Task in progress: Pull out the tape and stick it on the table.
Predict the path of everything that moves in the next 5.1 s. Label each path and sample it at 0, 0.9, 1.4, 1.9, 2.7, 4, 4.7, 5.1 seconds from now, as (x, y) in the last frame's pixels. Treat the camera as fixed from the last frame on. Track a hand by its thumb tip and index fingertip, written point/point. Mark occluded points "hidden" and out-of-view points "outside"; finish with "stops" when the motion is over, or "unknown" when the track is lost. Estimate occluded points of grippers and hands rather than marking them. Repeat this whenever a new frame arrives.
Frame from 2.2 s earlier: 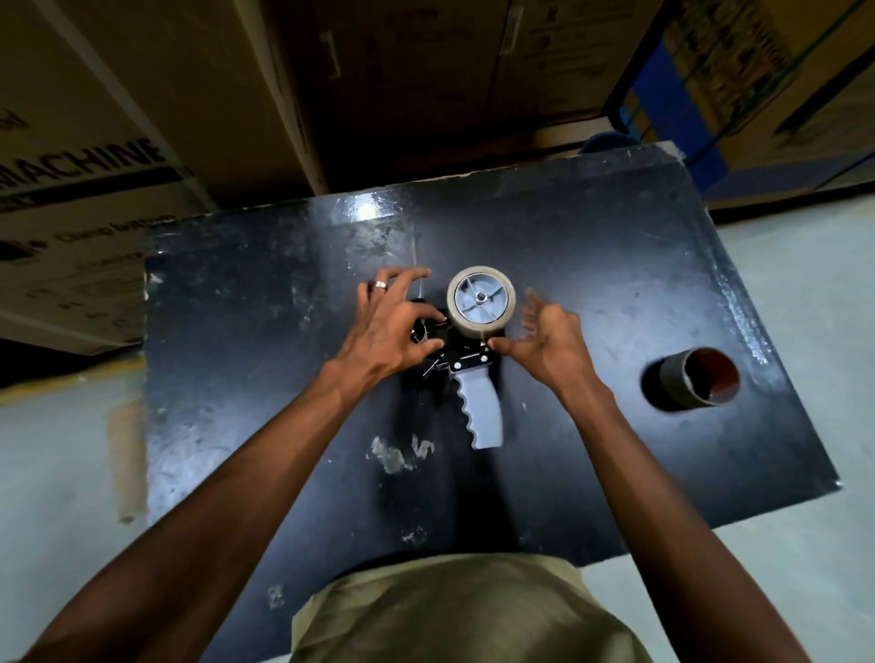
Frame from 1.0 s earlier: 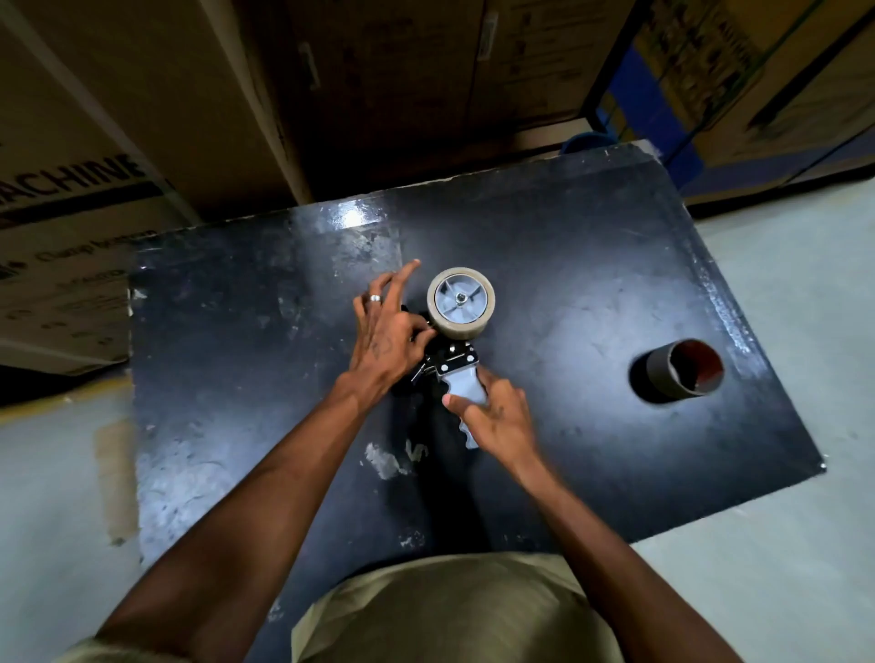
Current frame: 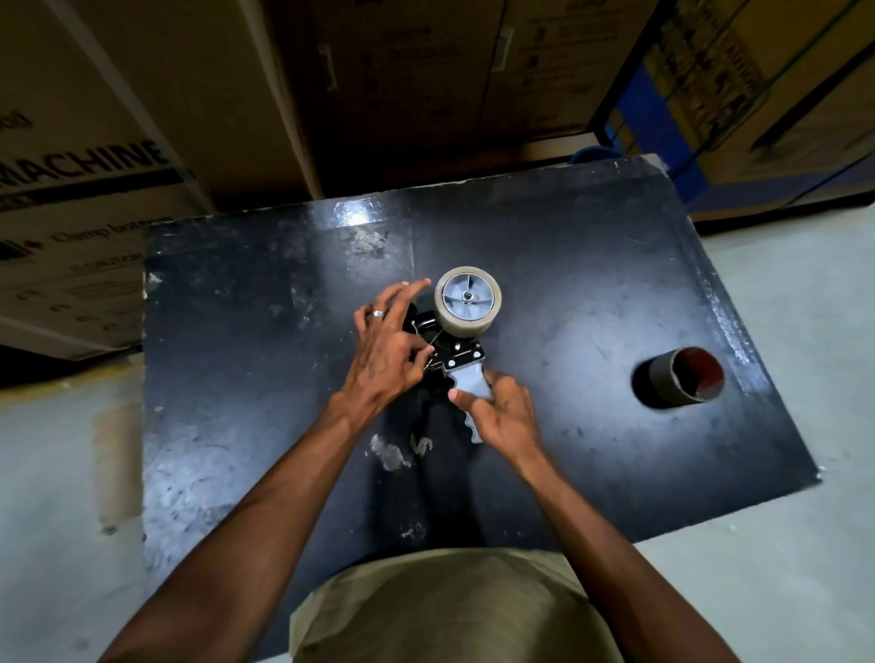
handheld tape dispenser with clear tape roll: (458, 347) (451, 346) (448, 345) (444, 336) (444, 335) (448, 348) (494, 334) (516, 334)
left hand: (428, 356)/(423, 356) (382, 378)/(378, 380) (371, 370)/(369, 370) (369, 370)/(366, 370) (369, 371)/(366, 369) (370, 393)/(388, 373) (442, 406)/(446, 354) (465, 394)/(467, 336)
right hand: (449, 390)/(464, 387) (452, 388)/(461, 394) (439, 387)/(495, 343) (419, 371)/(420, 348) (412, 359)/(423, 351) (451, 385)/(453, 392) (486, 383)/(488, 395) (502, 386)/(508, 403)

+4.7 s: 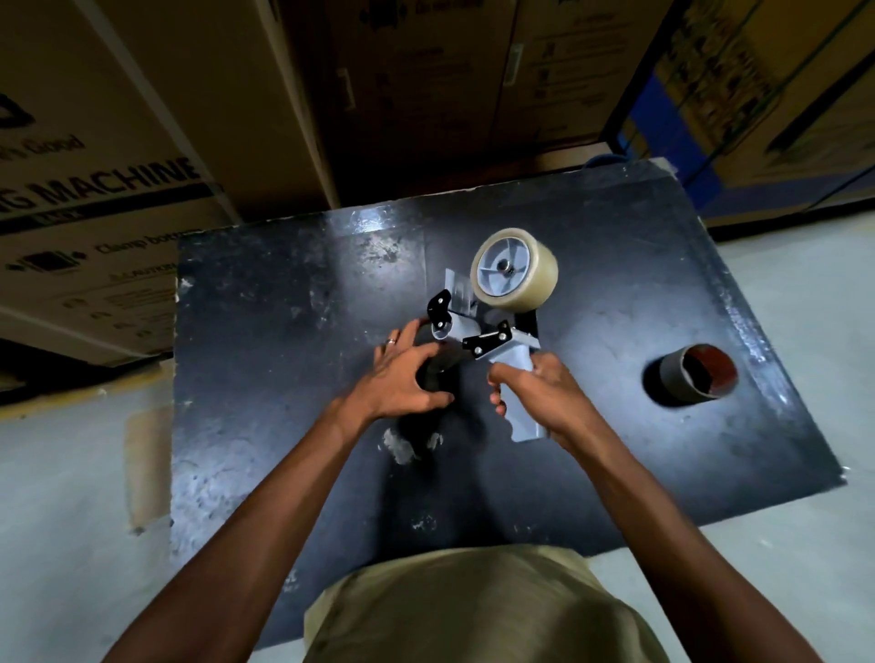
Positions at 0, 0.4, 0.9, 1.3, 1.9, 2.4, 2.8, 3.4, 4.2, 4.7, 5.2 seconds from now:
handheld tape dispenser with clear tape roll: (500, 328) (522, 328) (514, 388) (509, 405) (509, 412) (507, 415) (507, 428) (528, 473) (524, 468) (531, 482) (550, 539)
left hand: (452, 400)/(456, 351) (475, 389)/(476, 334) (472, 436)/(481, 376) (469, 448)/(478, 387) (470, 444)/(482, 376) (470, 443)/(480, 374) (470, 445)/(481, 375) (468, 450)/(492, 367) (480, 511)/(481, 399) (473, 511)/(482, 410) (489, 573)/(495, 455)
right hand: (493, 376)/(494, 387) (508, 378)/(515, 396) (497, 442)/(513, 457) (496, 455)/(514, 466) (502, 465)/(518, 476) (505, 468)/(522, 486) (508, 484)/(526, 500) (528, 537)/(548, 553) (523, 532)/(545, 543) (530, 549)/(550, 554) (550, 613)/(567, 616)

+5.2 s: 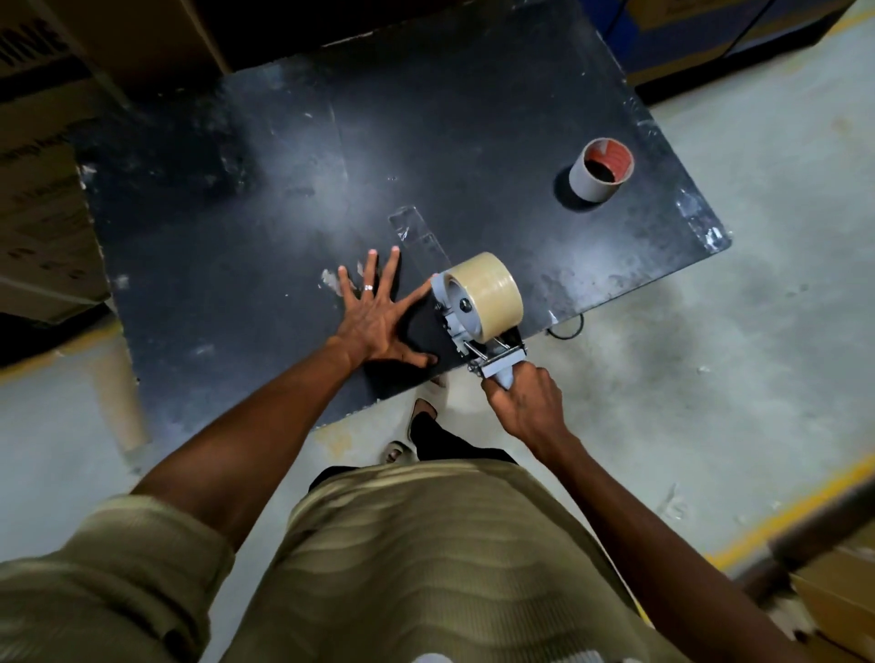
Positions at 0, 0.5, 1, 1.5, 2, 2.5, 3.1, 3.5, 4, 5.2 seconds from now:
handheld tape dispenser with clear tape roll: (481, 325) (483, 325) (490, 340) (500, 358) (507, 370) (514, 385) (511, 395) (512, 394) (511, 396) (541, 401)
left hand: (433, 364)/(426, 273) (436, 389)/(434, 299) (436, 391)/(434, 295) stops
right hand: (487, 378)/(505, 385) (482, 381)/(489, 387) (496, 398)/(497, 392) (506, 417)/(508, 419) (508, 424)/(508, 420) (515, 440)/(514, 436) (516, 446)/(515, 451) (513, 441)/(508, 431) (516, 445)/(515, 440) (539, 460)/(540, 474)

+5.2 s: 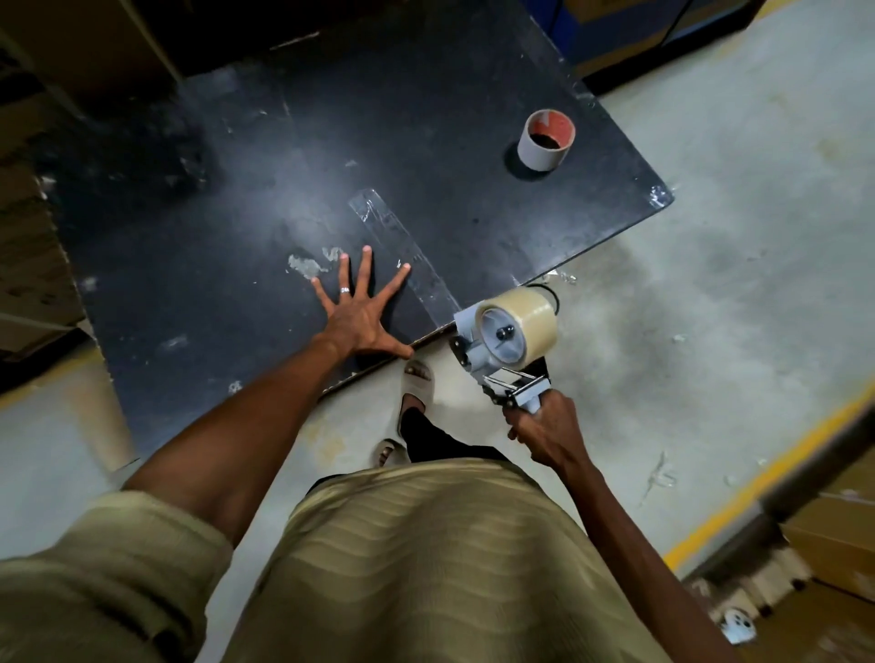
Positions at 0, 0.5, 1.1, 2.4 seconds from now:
handheld tape dispenser with clear tape roll: (509, 355) (493, 283) (442, 190) (391, 95)
left hand: (414, 360)/(404, 265) (424, 286)/(423, 237) (354, 199)/(353, 168) (276, 176)/(284, 160)
right hand: (512, 412)/(514, 424) (470, 332)/(465, 339) (427, 232)/(417, 241) (384, 135)/(385, 141)

